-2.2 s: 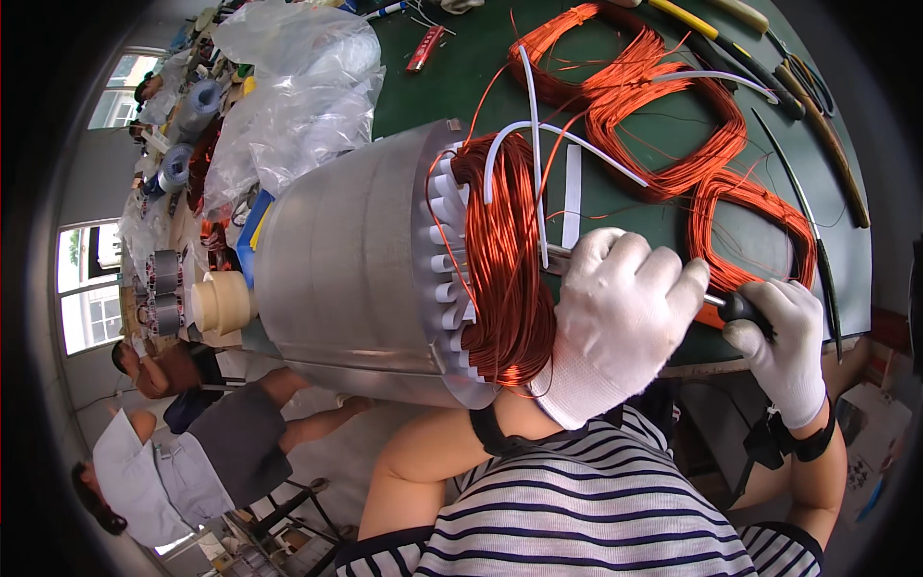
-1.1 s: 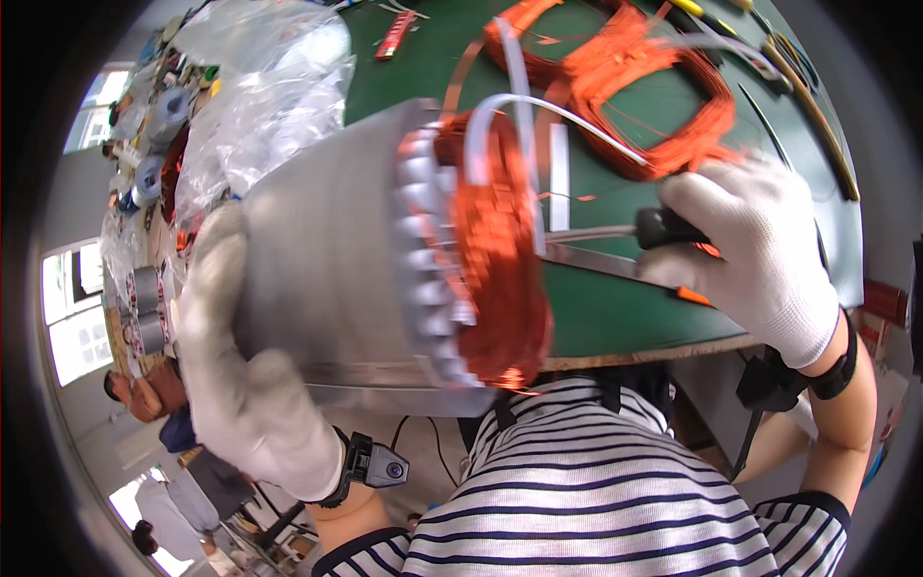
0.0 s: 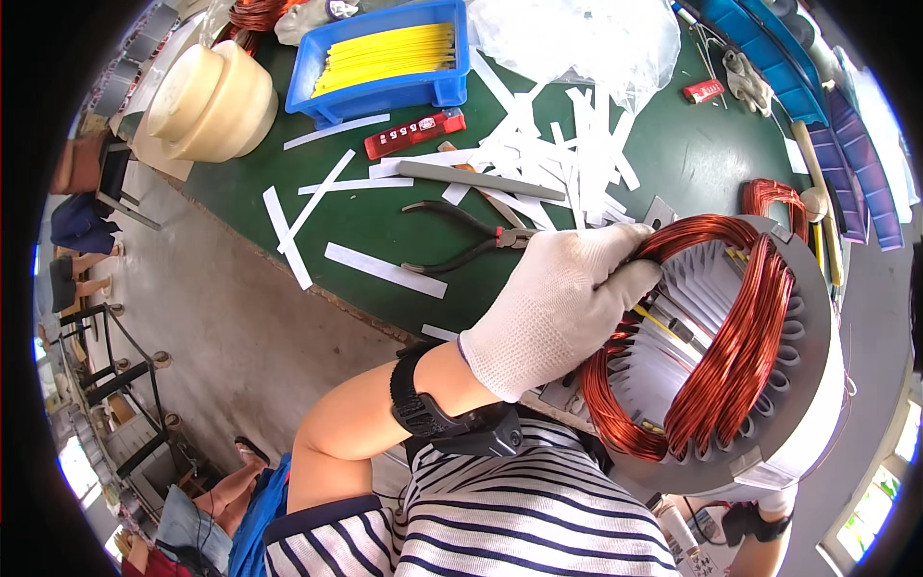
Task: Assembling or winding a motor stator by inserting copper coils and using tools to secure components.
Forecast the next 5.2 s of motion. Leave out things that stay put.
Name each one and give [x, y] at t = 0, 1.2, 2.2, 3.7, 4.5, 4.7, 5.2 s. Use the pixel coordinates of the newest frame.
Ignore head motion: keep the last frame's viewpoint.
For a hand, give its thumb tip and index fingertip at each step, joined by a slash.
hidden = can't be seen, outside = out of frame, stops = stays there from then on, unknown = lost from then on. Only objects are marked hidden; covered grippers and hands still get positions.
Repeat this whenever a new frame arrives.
black-handled metal pressing tool: [684, 332] [691, 357] hidden hidden [706, 342] [702, 339] hidden
yellow slot wedge strip: hidden [606, 233] [634, 288] [661, 292] stops
left hand: [654, 271]/[660, 240] [502, 229]/[532, 218] [592, 267]/[570, 260] [630, 264]/[590, 246] [622, 282]/[576, 273] [623, 280]/[577, 272] [641, 280]/[597, 263]
right hand: [820, 493]/[821, 484] [795, 419]/[784, 411] [768, 391]/[781, 365] [776, 444]/[781, 432] [781, 448]/[793, 424] [778, 450]/[798, 419] [775, 444]/[801, 412]

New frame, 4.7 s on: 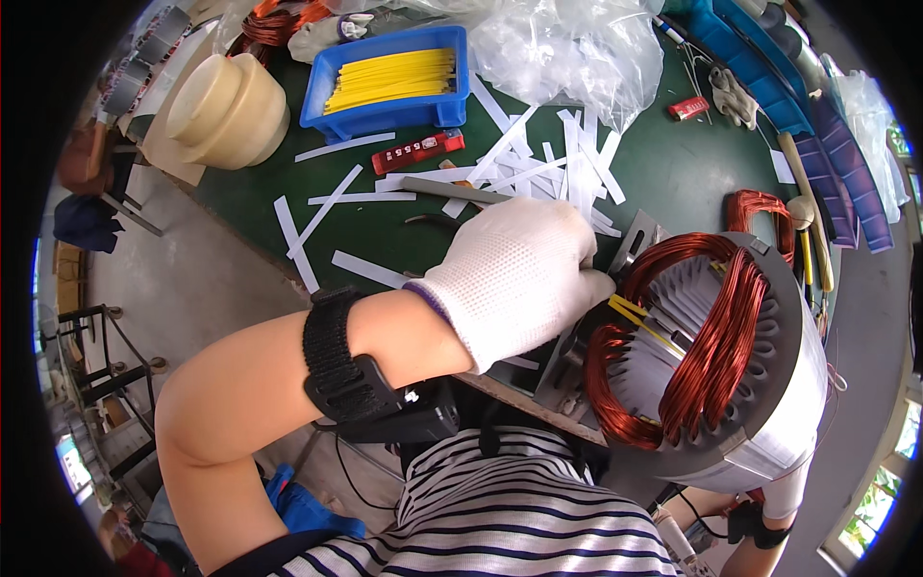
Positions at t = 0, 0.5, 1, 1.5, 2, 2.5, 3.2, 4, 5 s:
yellow slot wedge strip: [629, 304] [630, 298] [635, 295] [617, 292] [627, 287] hidden hidden [620, 286] [639, 294]
left hand: [594, 285]/[551, 280] [611, 284]/[570, 271] [612, 269]/[575, 257] [608, 279]/[581, 254] [619, 279]/[599, 249] [601, 260]/[585, 230] [606, 271]/[577, 247] [614, 277]/[595, 247] [609, 284]/[592, 271]
right hand: [766, 441]/[783, 409] [762, 435]/[786, 402] [767, 425]/[772, 417] [743, 409]/[753, 411] [750, 399]/[758, 379] [728, 381]/[733, 380] [766, 447]/[816, 345] [738, 416]/[783, 346] [750, 410]/[763, 376]

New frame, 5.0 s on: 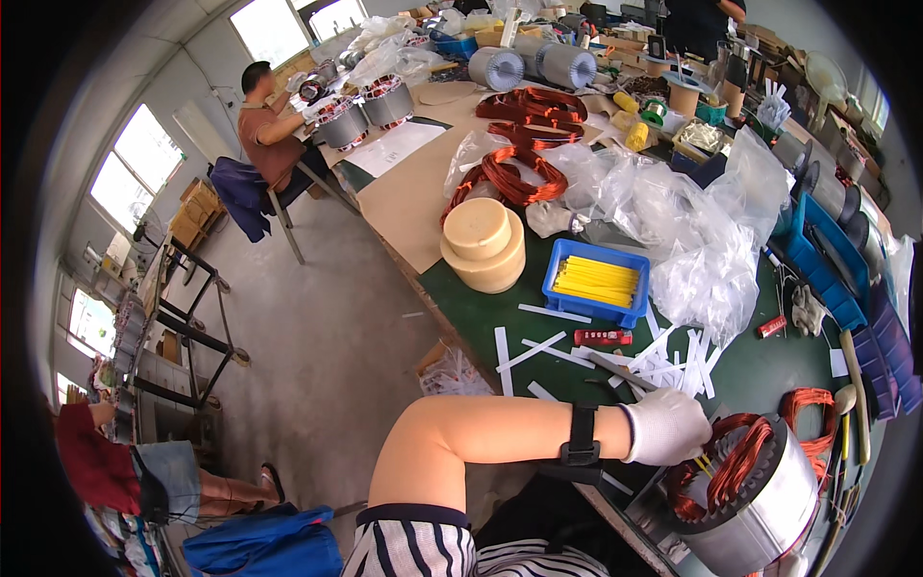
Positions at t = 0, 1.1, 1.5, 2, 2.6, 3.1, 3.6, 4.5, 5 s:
black-handled metal pressing tool: hidden [710, 524] [703, 519] [716, 529] [718, 532] hidden hidden [762, 563] [761, 561]
left hand: [690, 451]/[681, 442] [667, 444]/[665, 440] [676, 446]/[679, 440] [672, 450]/[671, 444] [680, 450]/[676, 445] [683, 441]/[672, 430] [657, 401]/[680, 380] [753, 558]/[774, 545] [749, 554]/[770, 545]
right hand: [769, 556]/[784, 529] outside/[782, 556] outside/[789, 563] outside/[789, 565] outside outside [760, 569]/[789, 543] [752, 563]/[761, 571] [752, 561]/[760, 570]

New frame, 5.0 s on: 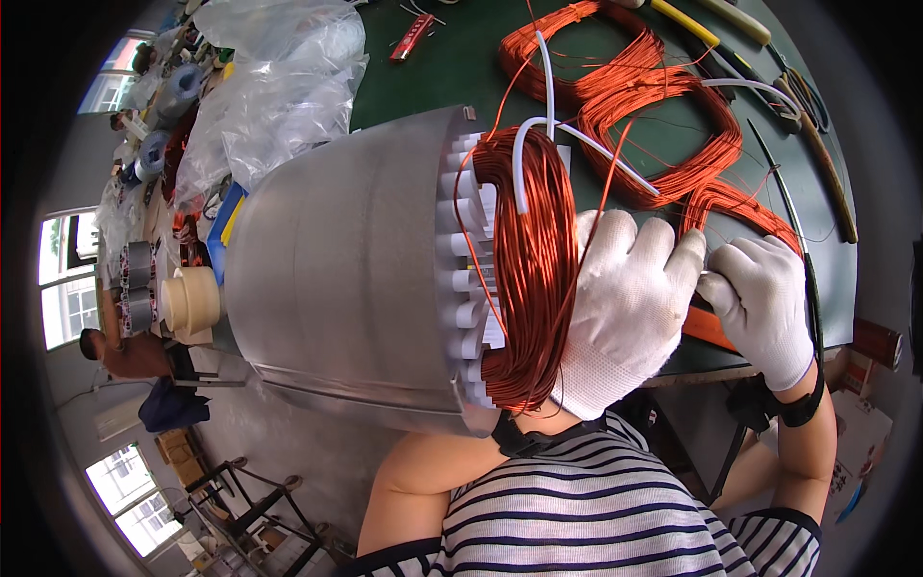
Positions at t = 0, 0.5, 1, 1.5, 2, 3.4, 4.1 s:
black-handled metal pressing tool: [704, 271] [700, 271] [695, 261] [632, 237] [592, 248] [528, 242] [520, 224]
left hand: [664, 278]/[689, 240] [661, 275]/[688, 243] [658, 264]/[685, 233] [557, 383]/[598, 289] [296, 271]/[278, 147] [303, 264]/[272, 144] [206, 301]/[191, 262]
right hand: [685, 282]/[725, 280] [684, 282]/[726, 280] [687, 270]/[732, 271] [677, 256]/[709, 246] [650, 281]/[699, 257] [573, 266]/[607, 227] [540, 251]/[578, 220]

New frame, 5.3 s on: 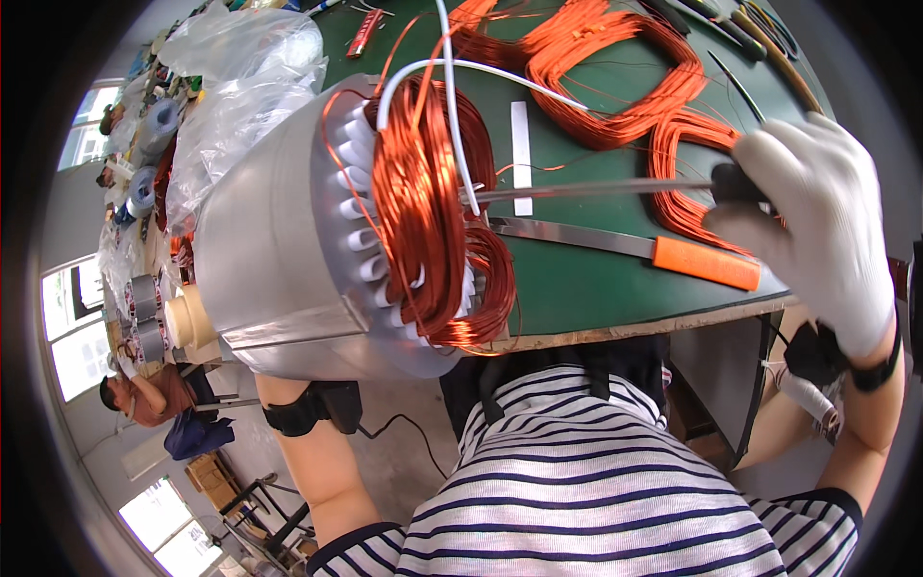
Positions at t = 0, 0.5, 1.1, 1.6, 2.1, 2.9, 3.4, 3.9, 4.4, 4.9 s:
black-handled metal pressing tool: [635, 186] [543, 182] hidden hidden hidden [613, 195] [648, 177] [699, 182] [614, 190] [594, 180]
yellow slot wedge strip: hidden hidden hidden hidden [222, 216] [364, 226] [353, 226] [369, 229] hidden hidden
left hand: [326, 284]/[335, 255] [380, 310]/[388, 284] [353, 201]/[356, 184] [235, 228]/[231, 216] [221, 238]/[223, 231] [353, 262]/[349, 240] [349, 256]/[340, 245] [335, 238]/[330, 233] [335, 244]/[332, 228] [314, 233]/[326, 212]
right hand: [730, 218]/[760, 185] [644, 200]/[651, 157] [826, 200]/[810, 172] [845, 190]/[826, 175] [830, 214]/[824, 189] [809, 257]/[812, 199] [868, 239]/[858, 206] [731, 228]/[741, 191] [680, 238]/[711, 192] [656, 224]/[673, 161]

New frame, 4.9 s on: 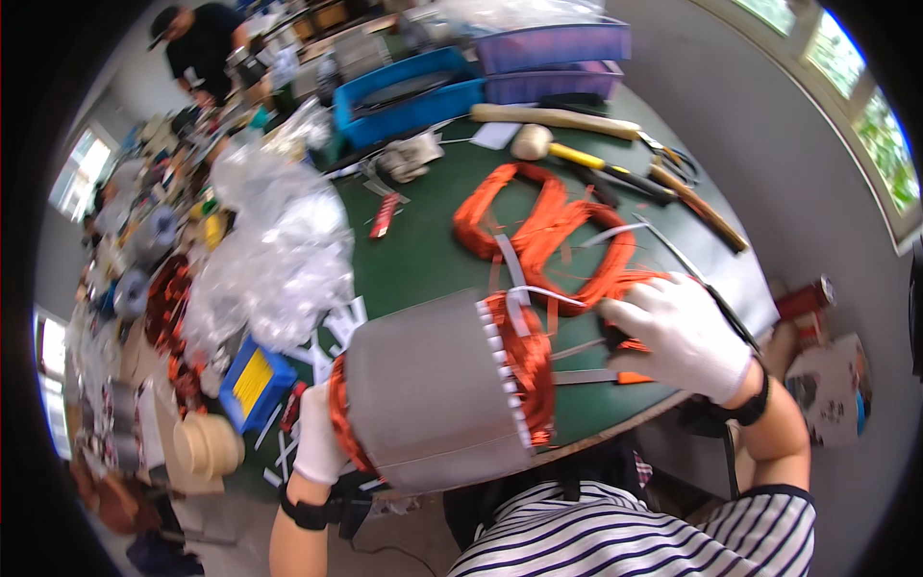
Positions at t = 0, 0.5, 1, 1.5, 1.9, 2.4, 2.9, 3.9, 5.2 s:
black-handled metal pressing tool: [581, 348] [669, 334] [700, 276] [727, 292] [711, 254] [724, 261] stops
long narrow metal blade tool: [699, 280] [699, 280] [699, 280] [699, 280] [699, 280] [733, 278] [640, 365] [618, 363] [607, 339]
left hand: [355, 394]/[365, 378] [346, 435]/[331, 414] [337, 476]/[334, 461] [313, 492]/[299, 464] [319, 483]/[300, 449] [341, 445]/[301, 401] [437, 416]/[352, 348] [420, 417]/[351, 353] [409, 413]/[342, 347]
right hand: [613, 360]/[618, 320] [718, 323]/[716, 309] [726, 292]/[727, 280] [749, 302]/[747, 299] [729, 270]/[726, 262] [773, 322]/[768, 302] [689, 362]/[692, 350] [637, 370]/[651, 355] [623, 340]/[643, 332]

